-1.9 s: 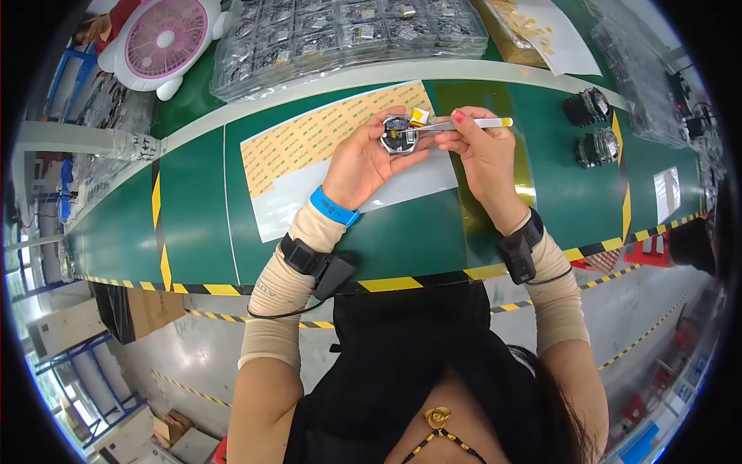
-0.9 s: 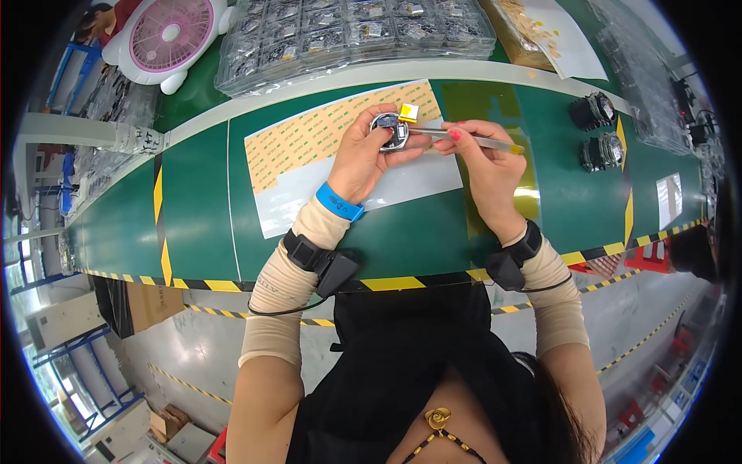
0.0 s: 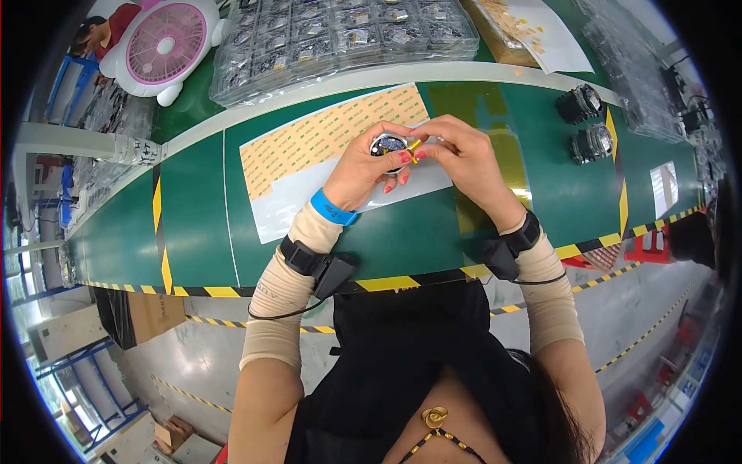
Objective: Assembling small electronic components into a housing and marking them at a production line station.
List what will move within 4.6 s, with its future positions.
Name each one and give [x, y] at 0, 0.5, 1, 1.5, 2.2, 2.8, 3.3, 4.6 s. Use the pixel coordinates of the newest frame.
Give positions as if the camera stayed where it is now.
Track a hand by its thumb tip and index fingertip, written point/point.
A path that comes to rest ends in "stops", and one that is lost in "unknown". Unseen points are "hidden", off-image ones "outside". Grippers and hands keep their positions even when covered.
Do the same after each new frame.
silver watch housing with battery: [390, 151] [394, 151] [395, 158] [391, 145] [378, 145] [376, 145] hidden [384, 144]
metal tweezers with yellow end: hidden hidden hidden [471, 134] [542, 22] [531, 50] [521, 71] [537, 1]
left hand: [407, 155]/[409, 134] [411, 168]/[418, 145] [406, 156]/[418, 146] [392, 132]/[406, 123] [390, 136]/[400, 130] [387, 136]/[399, 129] unknown
right hand: [427, 147]/[417, 134] [429, 155]/[425, 153] [429, 159]/[429, 154] [469, 108]/[462, 113] [535, 15]/[540, 18] [521, 52]/[526, 54] [519, 76]/[524, 79] [524, 1]/[532, 4]

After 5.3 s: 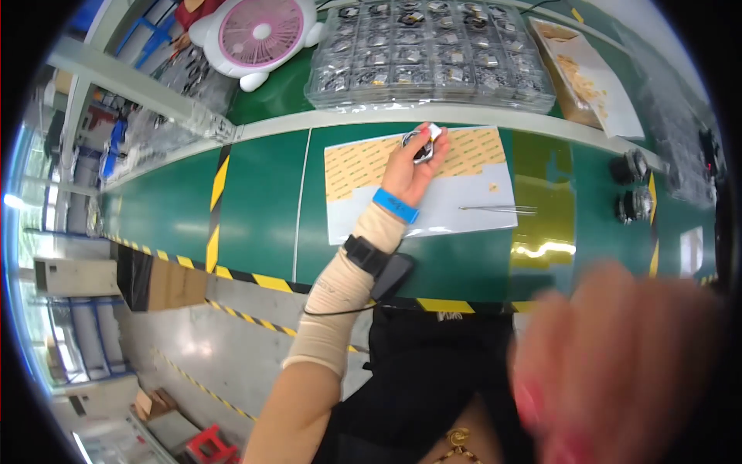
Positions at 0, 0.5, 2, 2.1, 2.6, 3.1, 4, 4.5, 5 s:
silver watch housing with battery: [420, 145] [419, 151] [419, 153] [419, 153] [415, 153] [417, 153] [420, 152] [444, 159] [438, 159]
metal tweezers with yellow end: [499, 209] [499, 209] [499, 209] [499, 209] [499, 209] [499, 209] [487, 211] [514, 191] [540, 169]
right hand: [545, 340]/[537, 323] [567, 415]/[567, 409] [551, 381]/[554, 378] [554, 376]/[557, 373] [550, 362]/[556, 357] [559, 339]/[567, 335] [488, 212]/[485, 197] [512, 145]/[506, 141] [531, 157]/[523, 164]

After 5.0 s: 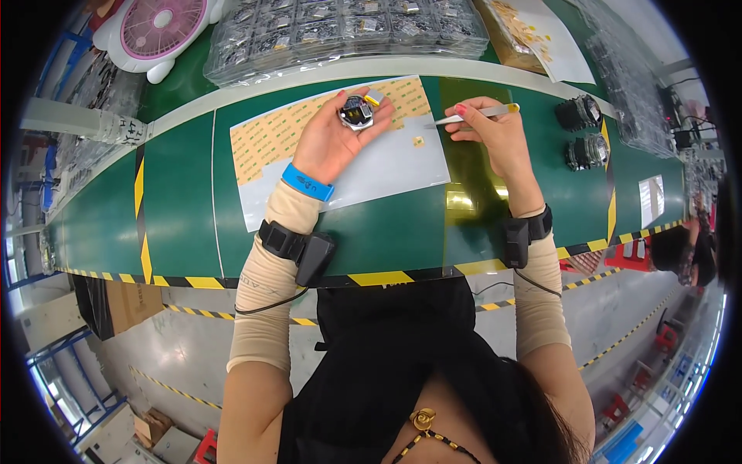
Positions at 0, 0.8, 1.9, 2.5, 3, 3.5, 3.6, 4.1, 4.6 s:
silver watch housing with battery: [356, 113] [366, 115] [372, 127] [373, 125] [376, 129] [386, 123] [385, 126] [375, 125] [375, 123]
metal tweezers with yellow end: [478, 114] [425, 112] [430, 122] [432, 120] [556, 42] [503, 78] [490, 88] [413, 148] [403, 155]
left hand: [340, 93]/[368, 88] [355, 103]/[377, 93] [357, 106]/[387, 107] [360, 106]/[388, 105] [363, 110]/[390, 104] [365, 112]/[387, 101] [373, 112]/[392, 102] [370, 113]/[371, 105] [372, 120]/[371, 102]
right hand: [466, 100]/[457, 109] [412, 103]/[400, 101] [415, 121]/[408, 116] [419, 113]/[409, 108] [559, 36]/[550, 31] [478, 52]/[471, 40] [426, 98]/[420, 86] [405, 128]/[398, 118] [398, 134]/[390, 124]

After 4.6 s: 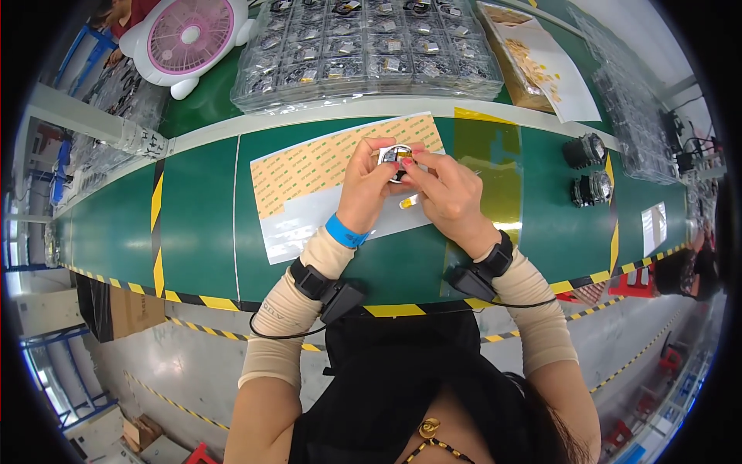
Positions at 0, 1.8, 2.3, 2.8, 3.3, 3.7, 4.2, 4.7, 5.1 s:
silver watch housing with battery: [397, 164] [402, 164] [514, 158] [548, 179] stops
black watch housing with battery: [345, 8] [345, 8] [345, 8] [345, 8] [345, 8] [345, 8] outside [428, 161] [387, 133]
metal tweezers with yellow end: [422, 196] hidden hidden hidden hidden [461, 233] [461, 225] [480, 182] [493, 149]
white sheet of tan adhesive pads: [351, 183] [351, 183] [351, 183] [362, 184] [375, 169] [371, 163] stops
left hand: [395, 161]/[394, 143] [394, 165]/[408, 148] [415, 169]/[430, 161] [415, 234]/[436, 199] [423, 186]/[445, 158] [333, 12]/[326, 9] [343, 0]/outside [432, 158]/[442, 158] [389, 131]/[403, 129]
right hand: [418, 176]/[411, 167] [413, 171]/[419, 161] [503, 172]/[521, 161] [495, 234]/[505, 211] [496, 216]/[505, 193] [449, 228]/[449, 211] [456, 212]/[451, 193] [450, 178]/[438, 161] [481, 129]/[471, 137]

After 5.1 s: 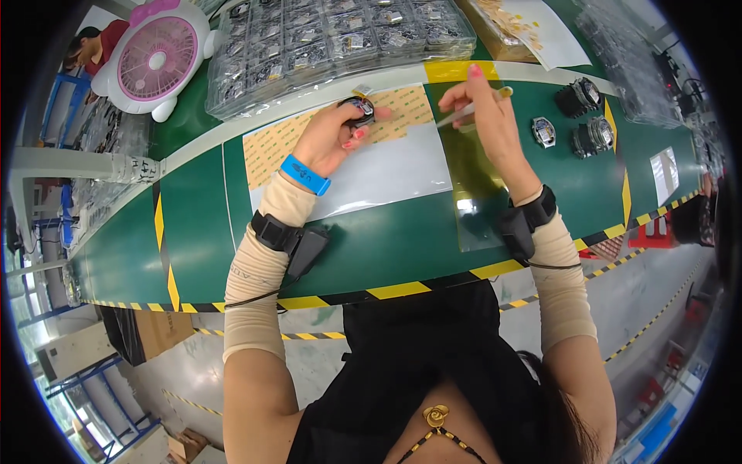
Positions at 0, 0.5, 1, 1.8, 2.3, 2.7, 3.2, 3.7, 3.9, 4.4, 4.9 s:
black watch housing with battery: [357, 111] [367, 108] [374, 113] [382, 122] [385, 123] [387, 125] [389, 129] [388, 126] [394, 129] [387, 124] [381, 110]
metal tweezers with yellow end: [473, 108] [454, 119] [452, 111] [435, 119] [432, 116] [435, 118] [438, 117] [444, 117] [442, 120] [456, 103] [444, 129]
left hand: [361, 109]/[377, 105] [356, 97]/[385, 102] [365, 101]/[391, 106] [385, 130]/[397, 119] [386, 132]/[402, 122] [388, 132]/[405, 113] [388, 138]/[407, 118] [385, 140]/[406, 116] [387, 143]/[411, 118] [384, 131]/[402, 117] [369, 103]/[395, 104]
right hand: [456, 89]/[448, 99] [445, 110]/[442, 111] [451, 102]/[443, 100] [430, 110]/[421, 106] [441, 103]/[425, 104] [442, 103]/[427, 104] [445, 102]/[430, 103] [447, 103]/[434, 103] [443, 106]/[430, 106] [459, 96]/[445, 90] [427, 129]/[422, 116]

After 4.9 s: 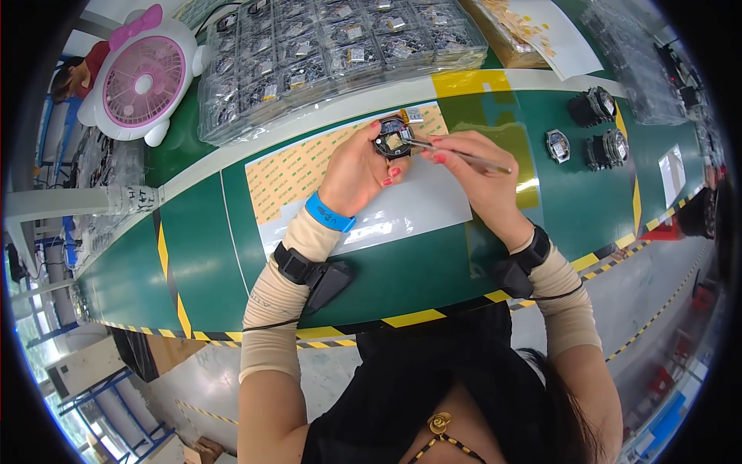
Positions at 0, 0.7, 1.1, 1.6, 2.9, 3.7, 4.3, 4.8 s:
black watch housing with battery: [393, 138] [389, 143] [394, 149] [396, 151] [402, 149] [400, 135] [399, 133] [418, 147]
metal tweezers with yellow end: [460, 155] [462, 160] [457, 168] [461, 137] hidden [431, 168] hidden hidden
left hand: [377, 125]/[405, 125] [387, 145]/[401, 131] [383, 133]/[410, 133] [386, 133]/[416, 136] [395, 132]/[398, 122] [388, 130]/[401, 112] [398, 142]/[407, 113] [412, 153]/[428, 130]
right hand: [442, 156]/[436, 141] [445, 163]/[439, 148] [436, 168]/[429, 157] [464, 125]/[450, 115] [430, 147]/[418, 128] [420, 151]/[408, 131] [421, 148]/[411, 138] [425, 149]/[427, 135]

